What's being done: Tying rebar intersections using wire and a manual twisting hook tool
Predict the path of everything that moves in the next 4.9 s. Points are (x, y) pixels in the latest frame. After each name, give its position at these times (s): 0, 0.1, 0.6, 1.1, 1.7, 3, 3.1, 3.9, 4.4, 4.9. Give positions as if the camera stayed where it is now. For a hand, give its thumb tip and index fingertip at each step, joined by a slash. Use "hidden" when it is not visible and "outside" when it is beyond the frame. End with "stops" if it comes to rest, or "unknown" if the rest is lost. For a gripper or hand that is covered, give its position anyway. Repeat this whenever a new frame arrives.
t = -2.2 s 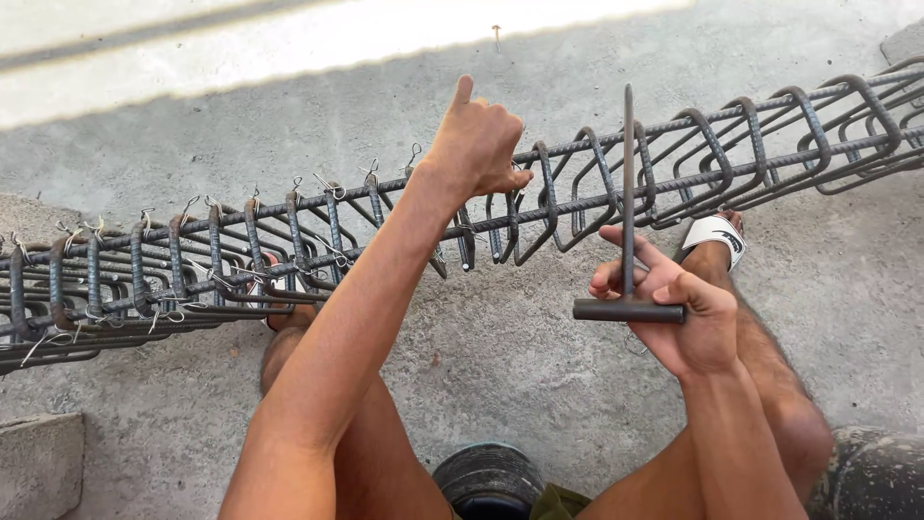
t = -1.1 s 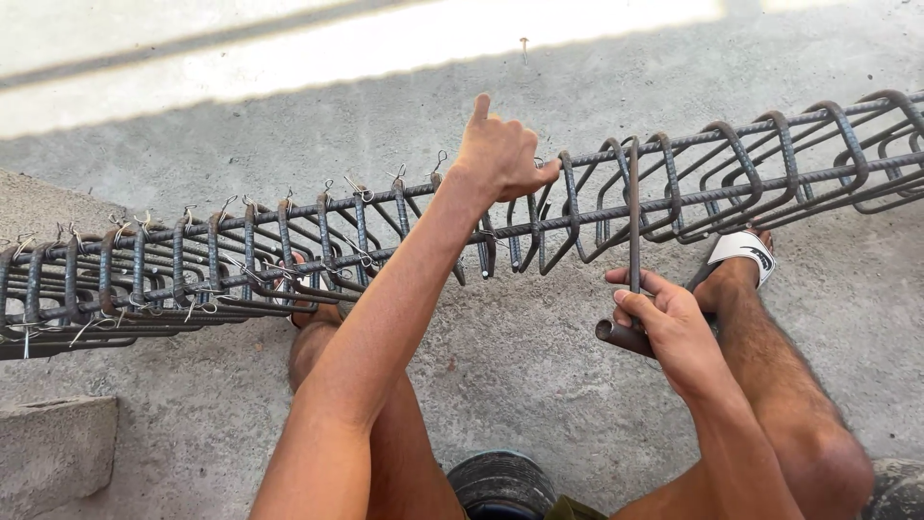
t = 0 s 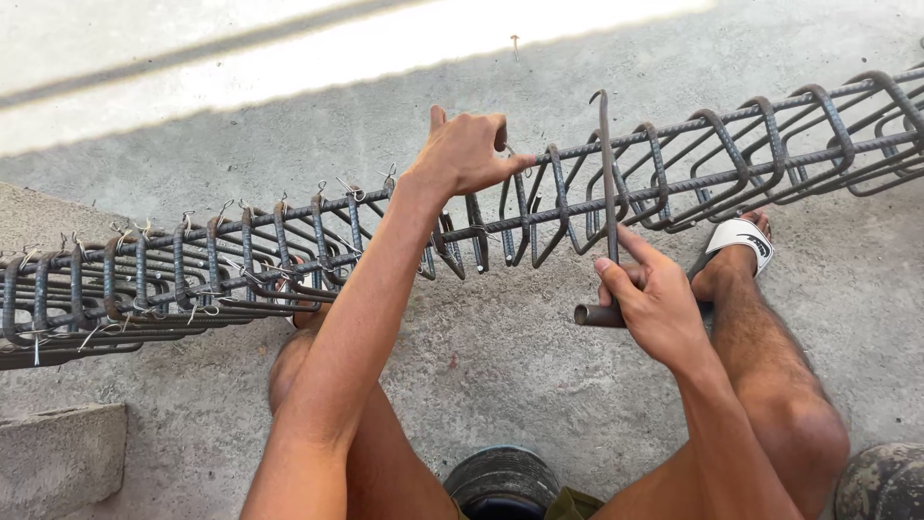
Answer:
T-handled metal twisting hook: (611, 217) (599, 211) (551, 227) (562, 217) (545, 242) (752, 217) (735, 219) (584, 212) (563, 218) (606, 221)
left hand: (528, 159)/(498, 150) (520, 151)/(496, 150) (493, 205)/(485, 182) (484, 204)/(473, 189) (466, 198)/(458, 187) (590, 319)/(597, 304) (590, 319)/(596, 305) (561, 354)/(561, 344) (581, 338)/(576, 331) (550, 358)/(547, 349)
right hand: (600, 268)/(596, 231) (593, 260)/(600, 211) (573, 269)/(559, 222) (572, 260)/(571, 210) (556, 288)/(555, 236) (724, 320)/(754, 252) (712, 322)/(740, 257) (591, 295)/(592, 238) (576, 296)/(568, 242) (611, 294)/(617, 237)

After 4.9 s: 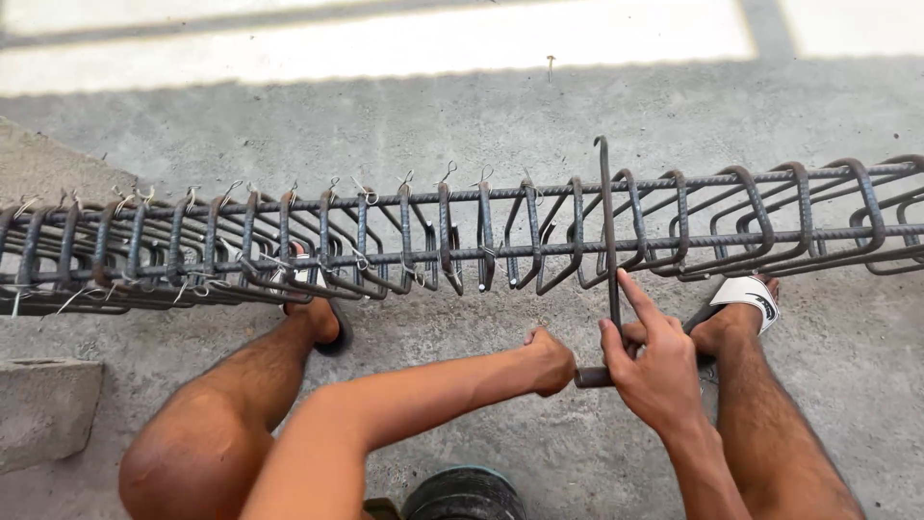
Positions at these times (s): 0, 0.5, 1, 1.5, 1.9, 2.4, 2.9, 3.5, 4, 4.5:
T-handled metal twisting hook: (611, 263) (522, 278) (533, 282) (557, 283) (603, 270) (608, 254) (610, 205) (636, 198) (622, 208) (622, 208)
thin piece of tie wire: hidden hidden hidden hidden hidden hidden (472, 367) (495, 292) (500, 301) (522, 312)
left hand: (539, 381)/(538, 372) (401, 415)/(402, 403) (404, 426)/(406, 416) (410, 437)/(407, 419) (410, 436)/(406, 422) (451, 313)/(462, 306) (450, 377)/(453, 367) (485, 314)/(491, 315) (484, 320)/(500, 313) (510, 316)/(517, 352)
right hand: (607, 331)/(621, 275) (524, 320)/(535, 267) (539, 329)/(551, 280) (566, 337)/(573, 291) (596, 325)/(622, 271) (619, 307)/(624, 254) (616, 272)/(640, 215) (638, 256)/(652, 212) (520, 321)/(498, 290) (513, 318)/(497, 319)

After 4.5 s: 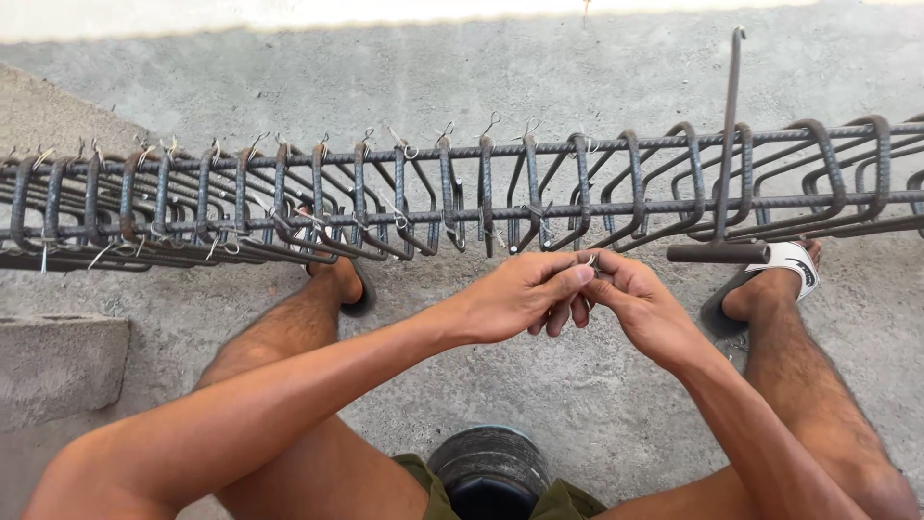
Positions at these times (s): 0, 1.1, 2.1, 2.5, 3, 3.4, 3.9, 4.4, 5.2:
thin piece of tie wire: (592, 267) (557, 294) (562, 296) (526, 292) (532, 255) (557, 272) (568, 281) (566, 301) (582, 271)
left hand: (587, 268)/(588, 307) (535, 295)/(517, 329) (551, 295)/(517, 321) (543, 285)/(511, 323) (554, 232)/(574, 246) (570, 231)/(592, 245) (560, 256)/(552, 286) (562, 288)/(536, 324) (584, 256)/(552, 306)
right hand: (578, 275)/(559, 276) (580, 299)/(584, 305) (559, 311)/(554, 310) (590, 275)/(570, 271) (583, 277)/(574, 266) (562, 290)/(555, 277) (599, 301)/(581, 307) (581, 307)/(576, 328) (597, 274)/(601, 289)

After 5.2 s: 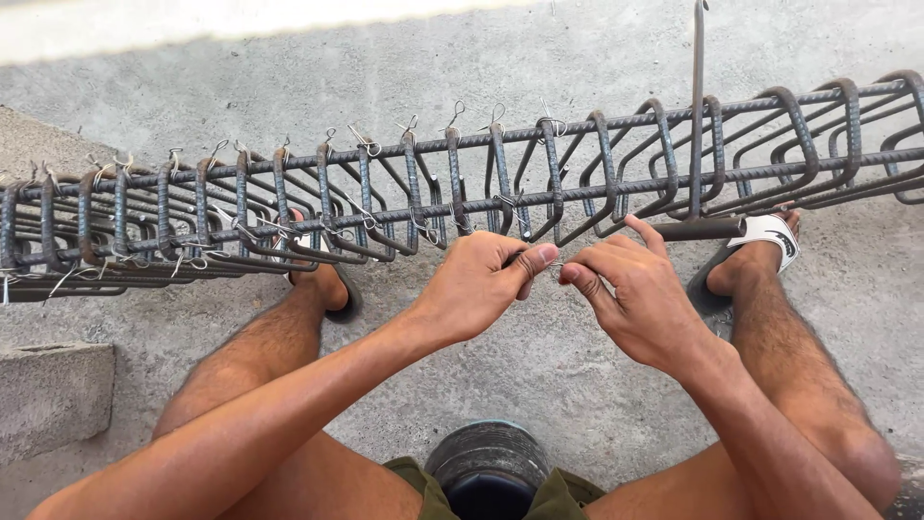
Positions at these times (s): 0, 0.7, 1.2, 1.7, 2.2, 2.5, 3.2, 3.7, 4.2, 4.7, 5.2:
thin piece of tie wire: (553, 264) (550, 280) (558, 256) (545, 258) (535, 260) (532, 254) (543, 264) (542, 264) (549, 263) (543, 245) (549, 243)
left hand: (553, 249)/(525, 303) (561, 258)/(536, 284) (544, 233)/(509, 281) (526, 231)/(491, 284) (519, 237)/(486, 288) (519, 231)/(492, 287) (531, 245)/(502, 301) (526, 244)/(492, 288) (526, 242)/(526, 295) (514, 215)/(520, 241) (523, 216)/(520, 237)
right hand: (569, 267)/(576, 281) (555, 265)/(572, 304) (589, 253)/(585, 258) (567, 278)/(557, 245) (560, 280)/(550, 259) (576, 262)/(550, 247) (566, 262)/(566, 257) (564, 266)/(564, 264) (577, 255)/(571, 257) (575, 254)/(575, 254) (580, 254)/(583, 248)

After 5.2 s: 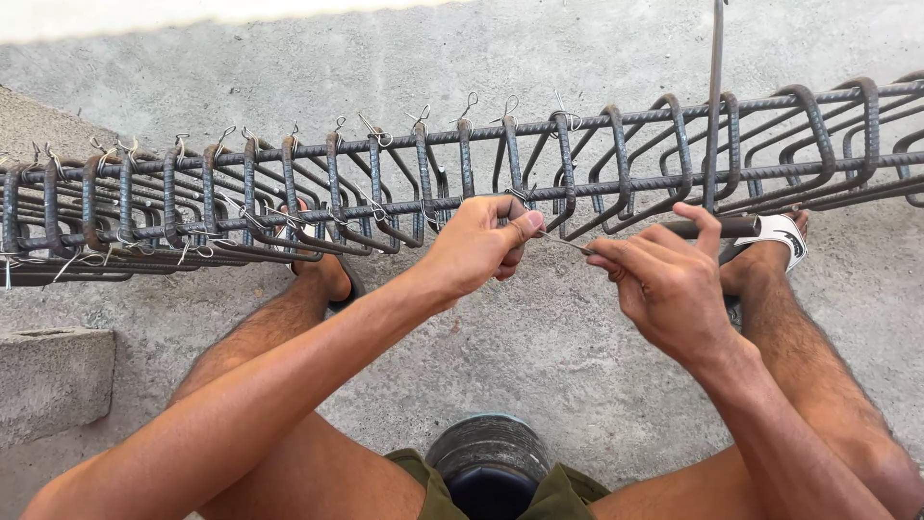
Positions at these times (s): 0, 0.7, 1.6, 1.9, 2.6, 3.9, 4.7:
thin piece of tie wire: (562, 241) (565, 241) (565, 266) (564, 278) (564, 285) (566, 245) (602, 200)
left hand: (536, 213)/(532, 235) (543, 220)/(538, 236) (560, 255)/(558, 266) (552, 257)/(550, 276) (551, 278)/(553, 284) (528, 217)/(531, 227) (523, 194)/(525, 193)
right hand: (593, 253)/(596, 247) (598, 255)/(593, 246) (572, 261)/(582, 303) (577, 282)/(596, 324) (575, 290)/(590, 332) (608, 266)/(606, 262) (649, 251)/(646, 241)

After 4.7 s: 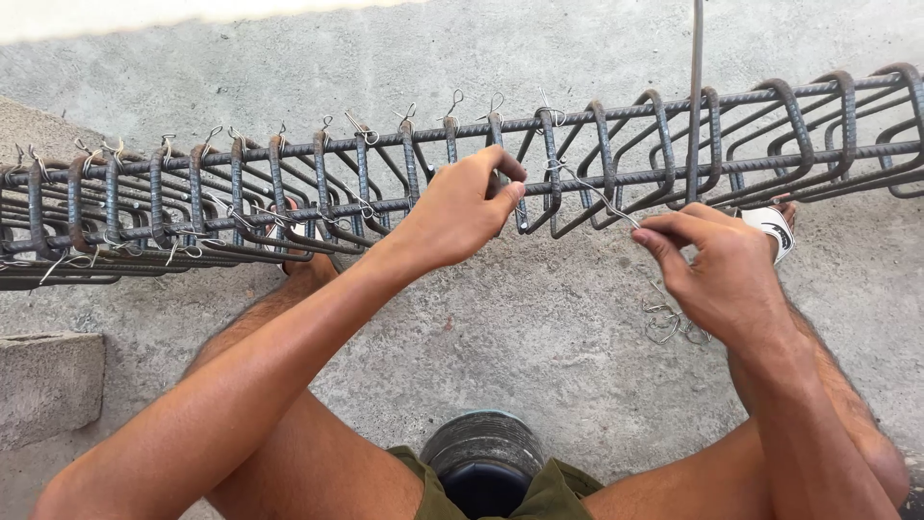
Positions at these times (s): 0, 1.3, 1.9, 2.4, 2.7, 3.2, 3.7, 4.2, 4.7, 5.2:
thin piece of tie wire: (596, 192) (572, 210) (570, 204) (574, 206) hidden hidden hidden hidden hidden hidden
left hand: (517, 186)/(519, 186) (516, 158)/(520, 170) (534, 156)/(527, 167) (551, 152)/(537, 166) (561, 161)/(546, 171) (559, 198)/(552, 181) (575, 219)/(567, 202) (558, 191)/(551, 186) (572, 184)/(545, 188) (580, 168)/(552, 190)
right hand: (643, 242)/(640, 233) (586, 224)/(577, 227) (584, 219)/(578, 228) (589, 216)/(582, 224) (593, 205)/(580, 219) (605, 178)/(592, 203) (604, 167)/(605, 200) (594, 185)/(595, 225) (658, 170)/(658, 167) (684, 191)/(708, 164)

